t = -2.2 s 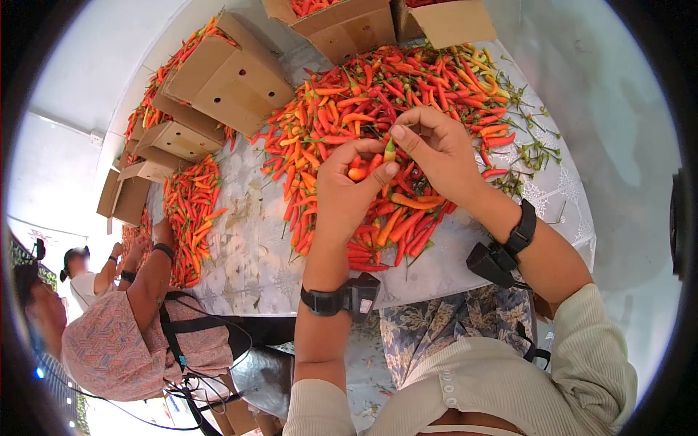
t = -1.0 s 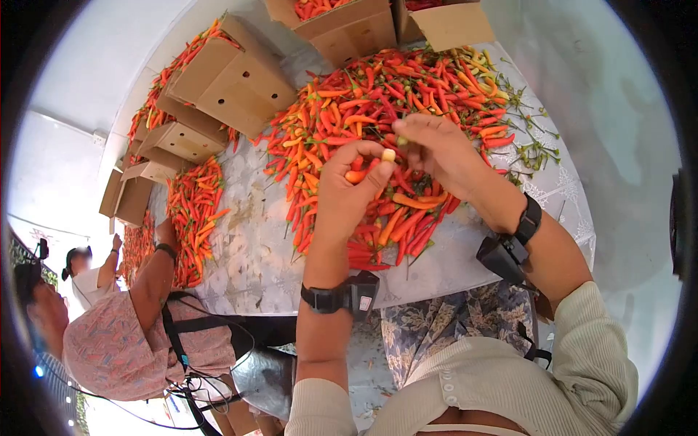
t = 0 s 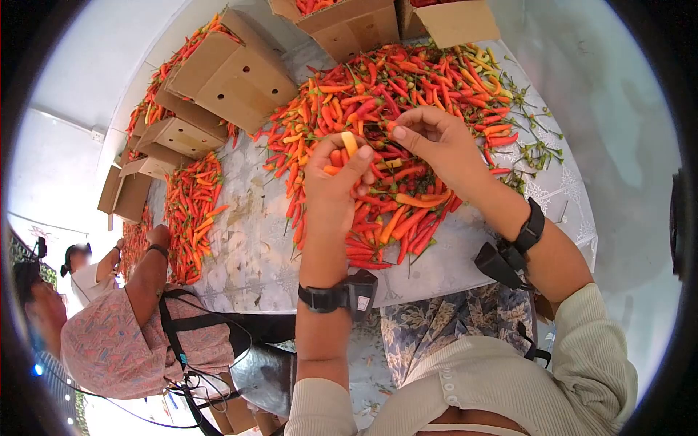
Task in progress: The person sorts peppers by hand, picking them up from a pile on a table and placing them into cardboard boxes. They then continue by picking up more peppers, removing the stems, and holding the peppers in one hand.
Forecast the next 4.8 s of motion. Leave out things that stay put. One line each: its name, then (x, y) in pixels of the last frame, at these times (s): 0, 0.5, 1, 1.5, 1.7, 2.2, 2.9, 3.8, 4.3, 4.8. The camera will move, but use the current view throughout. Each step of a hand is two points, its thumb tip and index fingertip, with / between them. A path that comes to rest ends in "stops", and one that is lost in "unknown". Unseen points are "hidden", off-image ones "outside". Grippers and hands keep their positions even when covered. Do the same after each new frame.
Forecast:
bunch of chili peppers: (342, 158) (357, 158) (361, 165) (364, 163) (364, 164) (342, 158) (337, 165) (371, 167) stops
red-orange chili pepper: (390, 128) (386, 157) (386, 169) (389, 165) (390, 166) (347, 151) hidden hidden hidden hidden
orange chili pepper: hidden hidden hidden hidden hidden hidden (382, 154) (397, 182) (395, 161) (395, 168)
left hand: (365, 149)/(358, 140) (375, 152)/(377, 142) (381, 156)/(382, 154) (390, 159)/(386, 152) (391, 157)/(386, 152) (328, 139)/(343, 139) (343, 145)/(341, 142) (405, 167)/(385, 150) (402, 165)/(388, 153) (401, 168)/(389, 158)
right hand: (393, 132)/(397, 134) (389, 141)/(386, 138) (391, 148)/(383, 145) (393, 150)/(399, 144) (401, 150)/(405, 140) (414, 129)/(420, 122) (403, 159)/(411, 144) (391, 151)/(396, 145) (392, 140)/(400, 156) (395, 137)/(398, 152)

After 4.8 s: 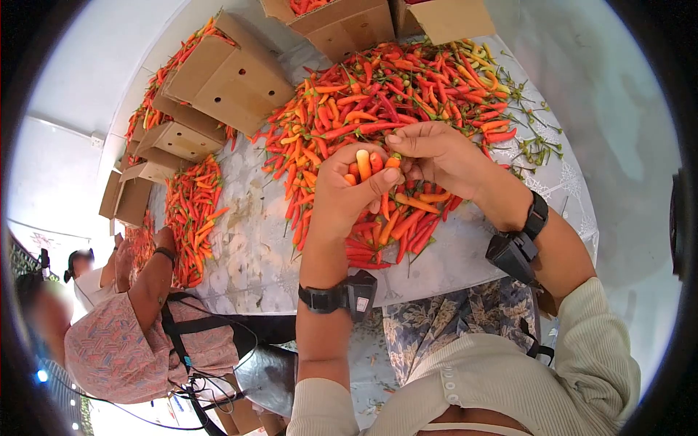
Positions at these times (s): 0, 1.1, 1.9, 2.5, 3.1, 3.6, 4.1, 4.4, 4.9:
bunch of chili peppers: (369, 168) (332, 157) (363, 166) (342, 156) (348, 154) (365, 163) (347, 159) (329, 158) (332, 156)
pale orange chili pepper: hidden (411, 171) (392, 162) (355, 148) (357, 145) (378, 161) (349, 158) hidden hidden
curved orange chili pepper: (417, 203) (417, 203) (417, 203) (417, 203) (392, 155) (390, 162) (361, 155) (338, 154) hidden
red-orange chili pepper: hidden hidden hidden hidden hidden hidden (412, 217) (405, 203) (390, 175)
left hand: (397, 167)/(385, 157) (344, 144)/(342, 140) (385, 163)/(385, 160) (361, 153)/(359, 143) (366, 151)/(364, 142) (390, 168)/(383, 156) (377, 162)/(366, 142) (358, 155)/(345, 141) (348, 141)/(345, 139)
right hand: (390, 136)/(394, 151) (399, 147)/(404, 140) (390, 138)/(400, 152) (403, 145)/(409, 133) (401, 141)/(398, 135) (391, 147)/(394, 149) (393, 139)/(400, 131) (402, 233)/(402, 219) (388, 150)/(389, 146)

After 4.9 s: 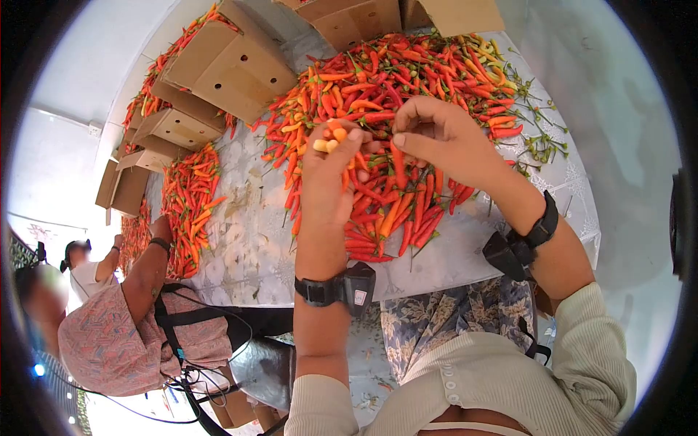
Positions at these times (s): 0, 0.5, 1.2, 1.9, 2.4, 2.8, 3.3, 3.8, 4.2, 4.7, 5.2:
bunch of chili peppers: (336, 144) (368, 150) (366, 149) (345, 144) (351, 141) (366, 148) (373, 156) (352, 145) (353, 145) (360, 147) (371, 155)
red-orange chili pepper: (398, 165) (392, 145) (391, 143) (360, 136) (364, 131) (381, 141) (386, 152) hidden hidden hidden hidden
long red-orange chili pepper: hidden hidden hidden hidden (405, 198) (392, 143) (401, 155) (370, 139) (369, 137) hidden hidden
red chili pepper: hidden hidden hidden hidden hidden hidden hidden (432, 192) (436, 199) (400, 144) (404, 154)
left hand: (354, 129)/(351, 126) (392, 151)/(387, 141) (393, 151)/(384, 139) (373, 146)/(365, 133) (369, 138)/(370, 131) (393, 147)/(382, 135) (404, 165)/(392, 144) (383, 148)/(370, 131) (382, 150)/(371, 136) (387, 147)/(380, 138) (401, 164)/(392, 145)
right hand: (396, 139)/(396, 135) (395, 129)/(398, 135) (400, 121)/(404, 131) (431, 189)/(427, 176) (417, 173)/(418, 160) (402, 130)/(407, 127) (408, 133)/(409, 137) (422, 111)/(430, 106) (428, 180)/(442, 168) (403, 127)/(408, 133) (402, 136)/(407, 145)

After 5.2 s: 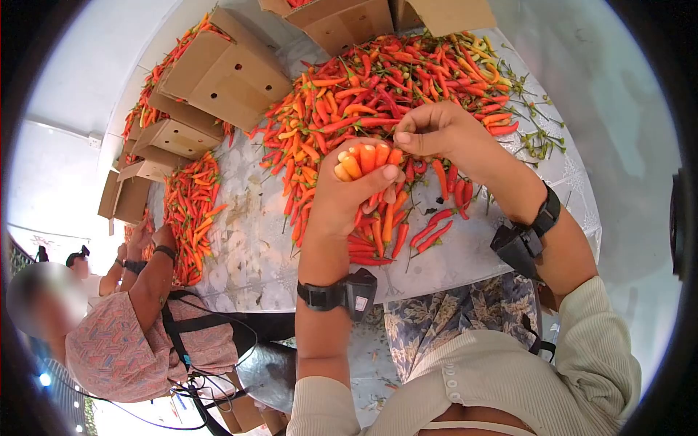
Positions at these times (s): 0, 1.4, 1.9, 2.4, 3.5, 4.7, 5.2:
bunch of chili peppers: (364, 160) (348, 148) (353, 151) (344, 147) (362, 155) (326, 148) (356, 155)
red chili pepper: (395, 159) (371, 139) hidden hidden hidden hidden hidden
red chili pepper: hidden hidden (380, 145) (366, 139) hidden hidden hidden
red chili pepper: hidden (423, 234) (423, 234) (424, 233) (393, 152) hidden hidden
left hand: (394, 168)/(385, 149) (373, 149)/(369, 138) (385, 150)/(378, 142) (372, 145)/(362, 136) (396, 162)/(379, 141) (344, 147)/(342, 135) (385, 156)/(375, 142)
right hand: (395, 140)/(400, 148) (425, 153)/(436, 144) (392, 136)/(398, 131) (445, 215)/(427, 207) (388, 129)/(401, 139) (417, 196)/(411, 182) (390, 138)/(398, 139)

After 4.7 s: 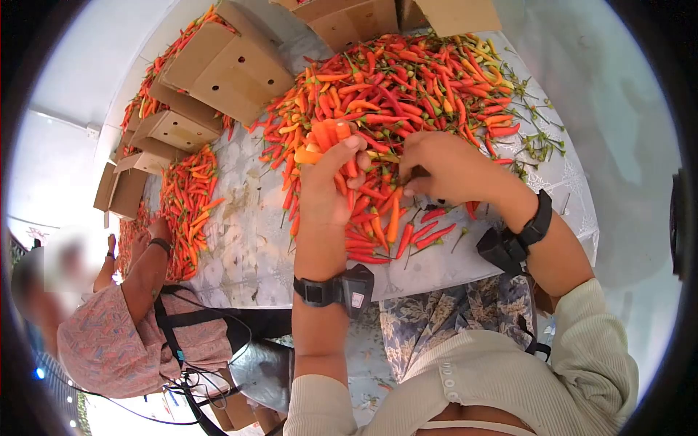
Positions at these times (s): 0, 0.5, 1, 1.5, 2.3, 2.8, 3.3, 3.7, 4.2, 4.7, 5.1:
bunch of chili peppers: (329, 142) (359, 150) (366, 154) (333, 146) (327, 143) (361, 152) (360, 154) (335, 146) (332, 143) (326, 143) (358, 149)
red-orange chili pepper: hidden (393, 147) (397, 155) (353, 139) hidden hidden hidden hidden hidden hidden hidden
red chili pepper: hidden hidden hidden hidden hidden (385, 149) (395, 155) (357, 139) hidden hidden hidden
orange chili pepper: hidden (400, 228) (400, 228) (400, 228) (400, 228) (400, 228) (400, 228) (400, 228) (397, 200) (394, 170) (391, 145)
left hand: (348, 140)/(346, 129) (389, 152)/(379, 138) (400, 162)/(389, 143) (363, 146)/(350, 130) (351, 138)/(346, 131) (394, 158)/(379, 139) (397, 164)/(380, 140) (367, 145)/(350, 130) (362, 141)/(350, 129) (351, 136)/(340, 126) (392, 153)/(378, 131)
right hand: (418, 193)/(413, 179) (395, 133)/(403, 135) (396, 129)/(398, 146) (419, 94)/(429, 89) (406, 189)/(403, 179) (398, 140)/(402, 138) (399, 130)/(397, 141) (401, 189)/(398, 171) (414, 216)/(403, 211) (412, 154)/(403, 140) (395, 128)/(396, 130)

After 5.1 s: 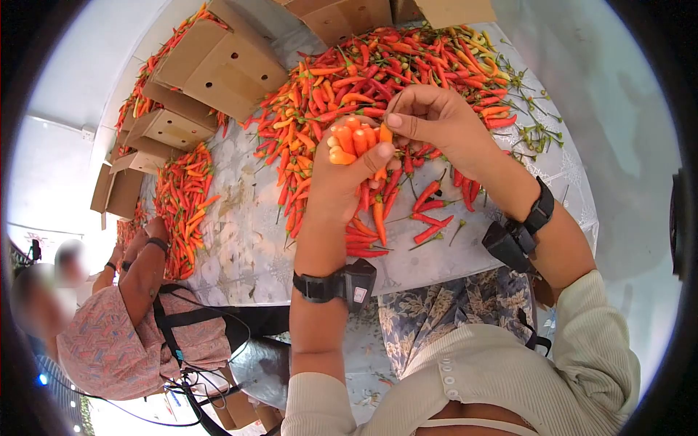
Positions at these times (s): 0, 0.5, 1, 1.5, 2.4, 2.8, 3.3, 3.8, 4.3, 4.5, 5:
bunch of chili peppers: (352, 142) (355, 141) (327, 136) (325, 136) (352, 142) (351, 141) (316, 134) (328, 134) (348, 141) (350, 143) (334, 140)
orange chili pepper: (385, 136) (384, 138) (353, 127) (347, 126) (378, 137) (376, 135) hidden hidden hidden hidden hidden
yellow chili pepper: hidden hidden (373, 151) (376, 138) (387, 139) (386, 136) (337, 121) (354, 122) (378, 129) (378, 131) (356, 128)
red chili pepper: hidden hidden hidden hidden hidden hidden (390, 201) (382, 172) (384, 142) (385, 142) (366, 136)
left hand: (386, 145)/(372, 123) (392, 148)/(372, 129) (363, 141)/(340, 114) (358, 138)/(338, 117) (389, 150)/(370, 130) (385, 147)/(367, 128) (347, 134)/(331, 118) (362, 133)/(347, 119) (388, 149)/(365, 126) (391, 156)/(367, 125) (367, 151)/(346, 119)
right hand: (389, 119)/(390, 121) (393, 126)/(404, 122) (402, 129)/(413, 112) (396, 135)/(402, 128) (392, 123)/(401, 122) (398, 115)/(406, 112) (409, 190)/(402, 184) (394, 155)/(400, 143) (388, 127)/(391, 122) (388, 128)/(392, 127) (401, 102)/(406, 101)

